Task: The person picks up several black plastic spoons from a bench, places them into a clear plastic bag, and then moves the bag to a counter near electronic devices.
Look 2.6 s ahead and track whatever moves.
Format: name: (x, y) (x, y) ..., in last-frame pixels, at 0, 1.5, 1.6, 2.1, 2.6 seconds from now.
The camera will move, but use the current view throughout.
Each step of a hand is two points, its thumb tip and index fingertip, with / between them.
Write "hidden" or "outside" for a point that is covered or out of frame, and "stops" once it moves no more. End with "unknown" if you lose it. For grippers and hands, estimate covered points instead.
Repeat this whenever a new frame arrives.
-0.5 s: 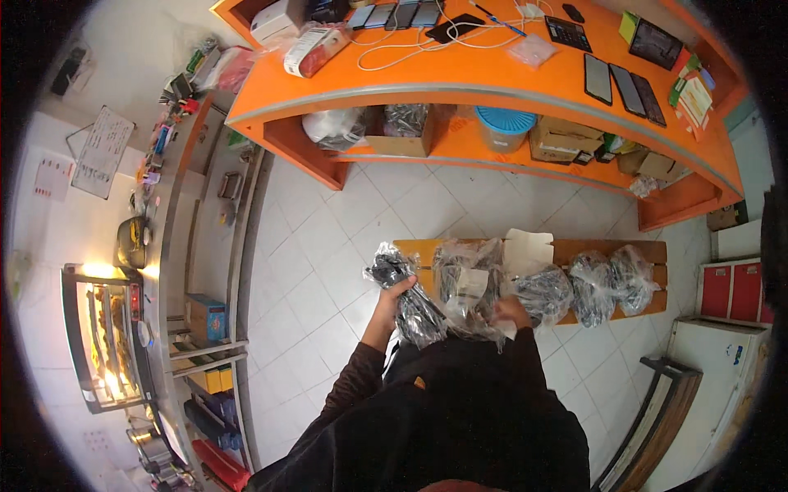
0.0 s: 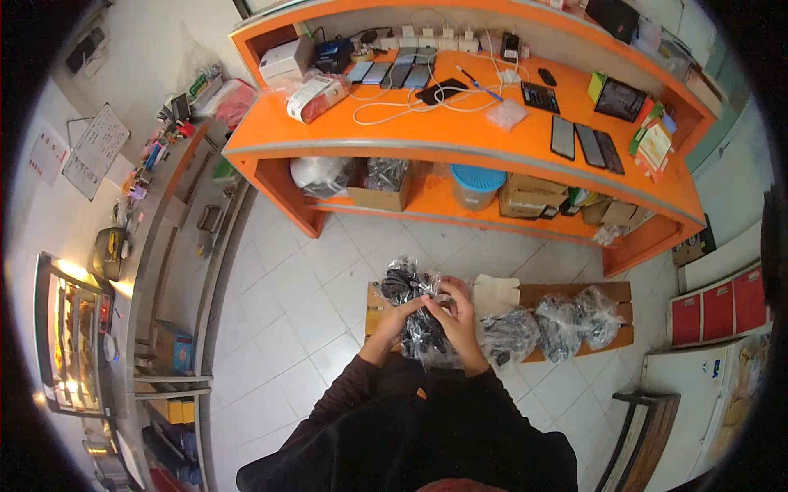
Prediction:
bundle of plastic-wrapped black spoons: (414, 310) (426, 165) (428, 161) (438, 158) (398, 163)
black spoon in clear plastic wrap: hidden (506, 166) (503, 159) (492, 146) (524, 173)
left hand: (425, 299)/(426, 291) (440, 157)/(444, 159) (447, 153)/(446, 148) (451, 152)/(449, 144) (397, 145)/(400, 147)
right hand: (432, 301)/(436, 288) (519, 150)/(520, 145) (527, 147)/(518, 141) (480, 134)/(494, 134) (543, 148)/(536, 146)

